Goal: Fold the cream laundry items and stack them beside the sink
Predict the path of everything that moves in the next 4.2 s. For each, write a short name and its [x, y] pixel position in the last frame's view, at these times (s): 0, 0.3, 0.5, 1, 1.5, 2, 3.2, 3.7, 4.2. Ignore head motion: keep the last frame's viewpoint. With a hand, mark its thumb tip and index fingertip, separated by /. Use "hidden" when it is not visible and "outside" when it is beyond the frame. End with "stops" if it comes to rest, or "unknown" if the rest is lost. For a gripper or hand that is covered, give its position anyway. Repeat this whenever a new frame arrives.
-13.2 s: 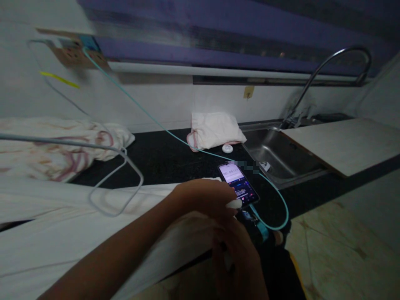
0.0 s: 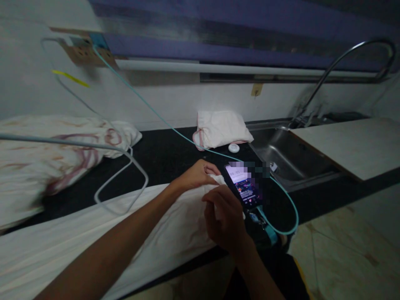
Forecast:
long cream garment with pink trim: [153, 242] [155, 235] [156, 234] [148, 237] [143, 243] [143, 250] [148, 228] [158, 236] [143, 240]
right hand: [211, 204]/[202, 206] [219, 204]/[210, 203] [223, 211]/[231, 200] [221, 213]/[225, 206] [228, 214]/[228, 209] [227, 216]/[230, 204] [239, 207]/[247, 202] [201, 229]/[206, 203] [178, 241]/[167, 219]

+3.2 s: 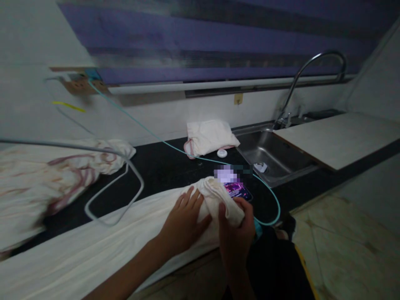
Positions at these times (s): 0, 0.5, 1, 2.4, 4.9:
long cream garment with pink trim: [144, 233] [152, 238] [139, 243] [146, 245] [157, 241]
left hand: [209, 217]/[205, 200] [184, 175]/[200, 186] [165, 197]/[175, 180] [186, 200]/[191, 188] [195, 174]/[199, 177]
right hand: [223, 205]/[232, 201] [190, 227]/[193, 205] [170, 240]/[159, 222] [180, 228]/[181, 204] [191, 232]/[210, 201]

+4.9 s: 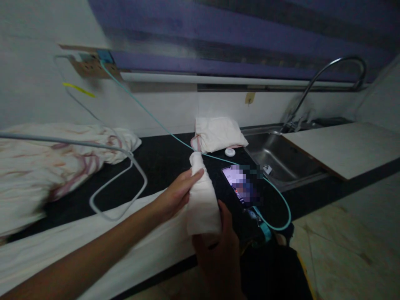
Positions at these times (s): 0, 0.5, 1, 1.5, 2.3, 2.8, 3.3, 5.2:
long cream garment with pink trim: [166, 238] [184, 228] [160, 241] [151, 243] [159, 233] [156, 225] [161, 227] [185, 221]
left hand: [209, 170]/[211, 174] [225, 165]/[226, 167] [157, 207]/[164, 198] [131, 225]/[129, 213] [168, 213]/[174, 189] unknown
right hand: [199, 230]/[220, 200] [219, 219]/[244, 189] [186, 256]/[183, 238] [171, 245]/[176, 223] [170, 214]/[177, 192] [178, 214]/[181, 192] [181, 214]/[183, 192] [220, 219]/[229, 213]

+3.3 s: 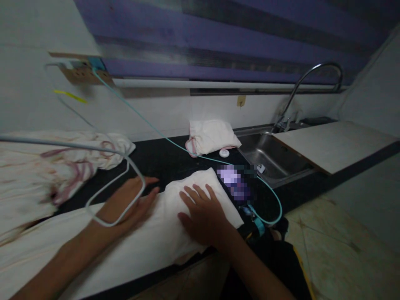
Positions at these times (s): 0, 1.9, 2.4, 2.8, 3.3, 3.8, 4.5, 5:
long cream garment with pink trim: [159, 229] [183, 221] [176, 227] [150, 239] [144, 243] [147, 231] [158, 231] [175, 222]
right hand: [179, 215]/[180, 194] [216, 218]/[225, 211] [226, 226]/[226, 214] [183, 254]/[175, 230] [147, 281]/[152, 239] [107, 288]/[127, 236] [171, 256]/[171, 229] [221, 238]/[241, 218]

